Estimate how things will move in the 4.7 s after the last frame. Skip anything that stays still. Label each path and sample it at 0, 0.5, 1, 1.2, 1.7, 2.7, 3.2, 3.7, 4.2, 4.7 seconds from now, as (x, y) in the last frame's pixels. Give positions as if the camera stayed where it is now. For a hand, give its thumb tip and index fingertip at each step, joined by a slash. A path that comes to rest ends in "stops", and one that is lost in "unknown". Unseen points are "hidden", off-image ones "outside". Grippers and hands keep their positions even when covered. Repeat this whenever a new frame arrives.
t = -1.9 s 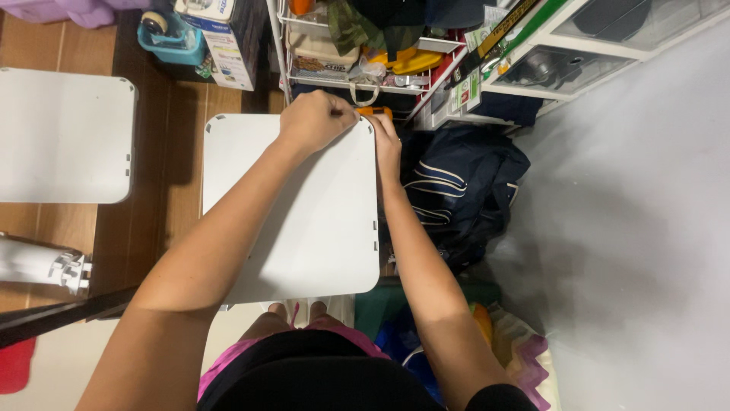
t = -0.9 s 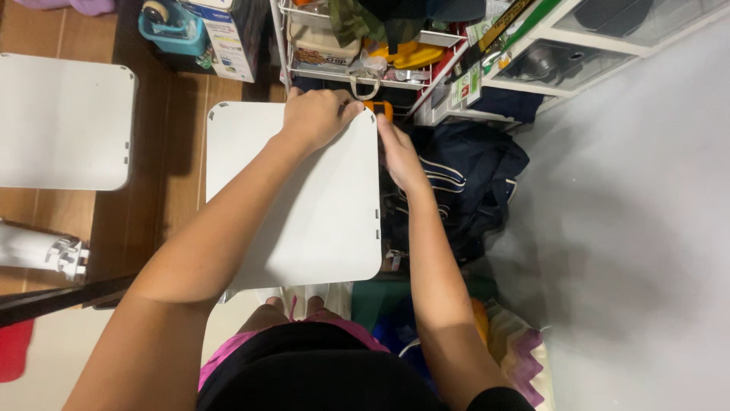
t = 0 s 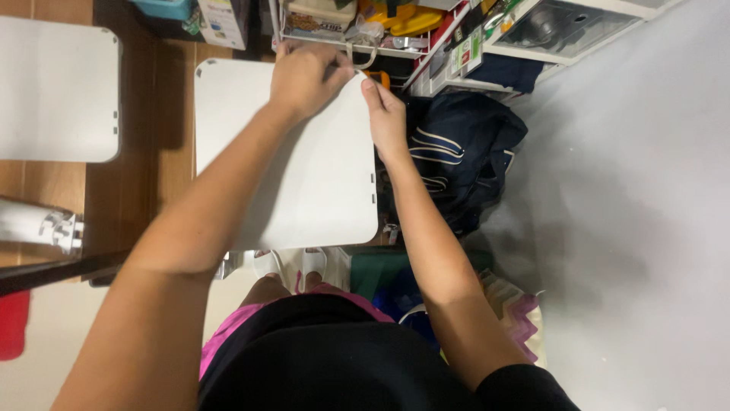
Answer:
white square shelf panel with dark spot: (286, 155) (302, 146) (313, 148) (313, 147) (323, 152) (324, 150) (324, 151) (323, 148) (311, 132) (310, 132)
left hand: (351, 69)/(342, 64) (215, 173)/(205, 154) (226, 191)/(232, 177) (226, 188)/(231, 170) (234, 92)/(236, 73) (229, 88)/(222, 67) (241, 170)/(230, 152) (244, 167)/(244, 163) (215, 146)/(223, 134) (91, 218)/(51, 232)
right hand: (367, 83)/(360, 79) (374, 121)/(372, 108) (363, 154)/(369, 148) (364, 155)/(373, 148) (258, 75)/(261, 57) (228, 50)/(233, 41) (355, 142)/(392, 112) (357, 145)/(394, 120) (328, 126)/(374, 90) (55, 219)/(34, 182)

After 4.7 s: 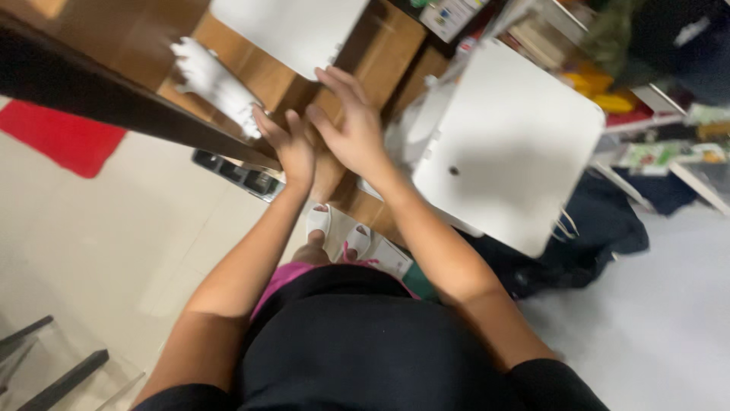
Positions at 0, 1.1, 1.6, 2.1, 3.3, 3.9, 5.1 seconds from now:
white plastic corner shelf post: (219, 85) (268, 61) (437, 94) (678, 165) (677, 115) (684, 112) (691, 103)
left hand: (295, 115)/(256, 106) (300, 125)/(272, 109) (394, 142)/(391, 116) (546, 179)/(568, 138) (550, 181)/(565, 129) (550, 182)/(564, 130) (308, 108)/(273, 91)
right hand: (313, 110)/(321, 72) (278, 88)/(269, 75) (394, 150)/(401, 113) (654, 137)/(659, 127) (646, 120)/(655, 136) (648, 119)/(659, 122) (409, 119)/(460, 67)

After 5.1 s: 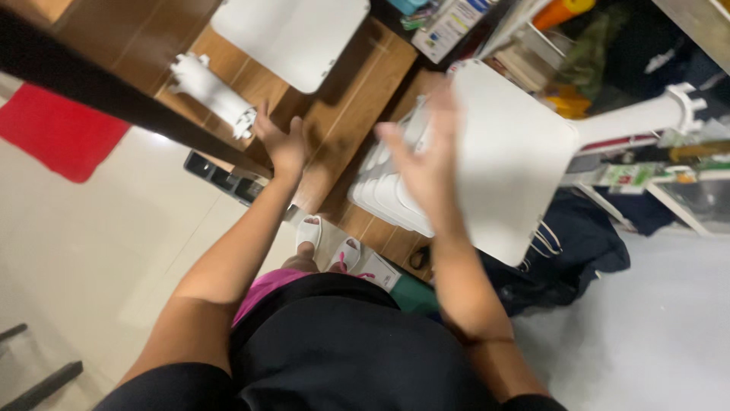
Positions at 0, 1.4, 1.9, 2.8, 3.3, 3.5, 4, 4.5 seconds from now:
white plastic corner shelf post: (213, 94) (252, 69) (485, 70) (547, 30) (543, 35) (541, 36) (544, 36) (509, 47)
left hand: (298, 118)/(265, 100) (271, 89)/(261, 78) (448, 107)/(458, 92) (505, 70)/(510, 47) (502, 69)/(502, 59) (500, 70)/(501, 61) (482, 77)/(478, 55) (288, 119)/(249, 103)
right hand: (384, 129)/(431, 83) (280, 108)/(283, 99) (455, 97)/(484, 63) (524, 44)/(557, 13) (518, 50)/(547, 22) (518, 48)/(548, 21) (515, 48)/(573, 5) (316, 115)/(340, 64)

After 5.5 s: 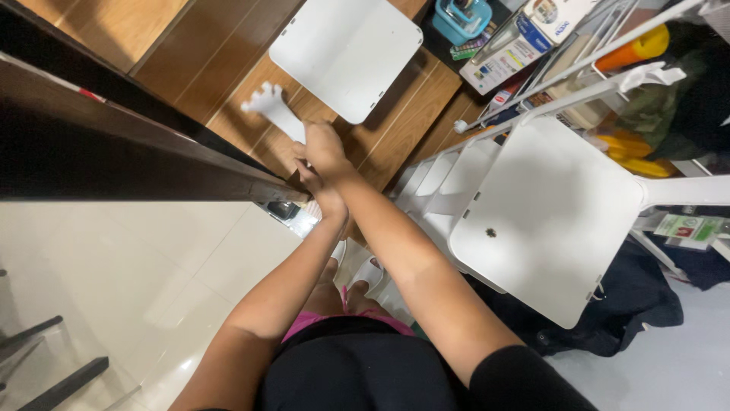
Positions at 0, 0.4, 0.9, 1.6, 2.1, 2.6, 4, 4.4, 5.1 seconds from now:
white plastic flat shelf post: (281, 115) (356, 94) (541, 159) (711, 336) (687, 326) (674, 317) (678, 317) (679, 319) (673, 313)
white plastic flat shelf post: (284, 113) (358, 91) (489, 151) (540, 159) (526, 156) (504, 151) (533, 177) (540, 187) (549, 191)
left hand: (323, 163)/(300, 155) (348, 146)/(360, 140) (492, 210)/(505, 182) (554, 223)/(564, 185) (550, 218)/(555, 175) (522, 205)/(544, 178) (516, 217)/(531, 196) (515, 222)/(530, 194) (524, 231)/(547, 201)
right hand: (296, 145)/(302, 127) (358, 138)/(364, 114) (532, 213)/(519, 182) (657, 326)/(691, 312) (635, 316)/(660, 301) (623, 299)/(636, 300) (614, 301)/(632, 298) (614, 293)/(628, 295) (596, 296)/(624, 280)

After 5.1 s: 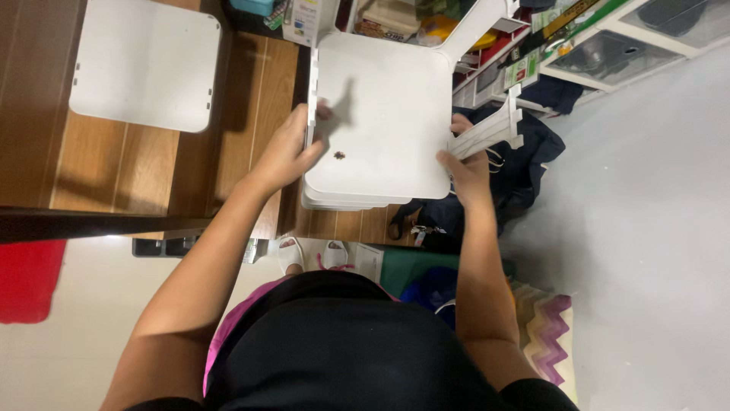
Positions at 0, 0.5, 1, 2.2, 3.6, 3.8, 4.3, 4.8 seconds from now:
plain white square shelf panel: (146, 64) (146, 64) (146, 64) (146, 64) outside outside outside (450, 23)
white plastic flat shelf post: (486, 132) (486, 136) (484, 150) (488, 132) (488, 132) (488, 132) hidden hidden
white plastic flat shelf post: (313, 100) (313, 107) (314, 120) (321, 105) (321, 105) (321, 105) (321, 105) hidden
left hand: (327, 145)/(325, 110) (317, 165)/(315, 121) (313, 169)/(308, 124) (203, 128)/(210, 124) (253, 97)/(242, 70) (307, 93)/(293, 62) outside (319, 98)/(302, 135)
right hand: (443, 159)/(452, 133) (452, 174)/(451, 140) (449, 180)/(451, 148) (371, 172)/(381, 160) (371, 62)/(372, 23) (378, 50)/outside (551, 52)/outside (567, 59)/(567, 15)

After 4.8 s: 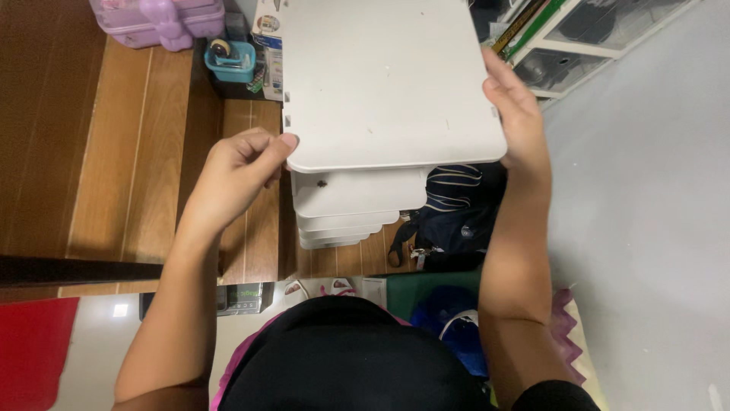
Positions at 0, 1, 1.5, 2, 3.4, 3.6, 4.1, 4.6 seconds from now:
plain white square shelf panel: (386, 69) (374, 88) (377, 92) (370, 96) (393, 92) stops
left hand: (289, 139)/(280, 172) (284, 110)/(290, 109) (286, 110)/(294, 105) (282, 111)/(298, 97) (355, 135)/(359, 121) (345, 138)/(358, 125) (338, 141)/(356, 133) (338, 146)/(356, 133)
right hand: (488, 82)/(482, 50) (474, 100)/(446, 93) (476, 103)/(454, 89) (463, 106)/(445, 87) (368, 201)/(374, 145) (367, 197)/(362, 156) (366, 195)/(360, 164) (364, 196)/(358, 165)

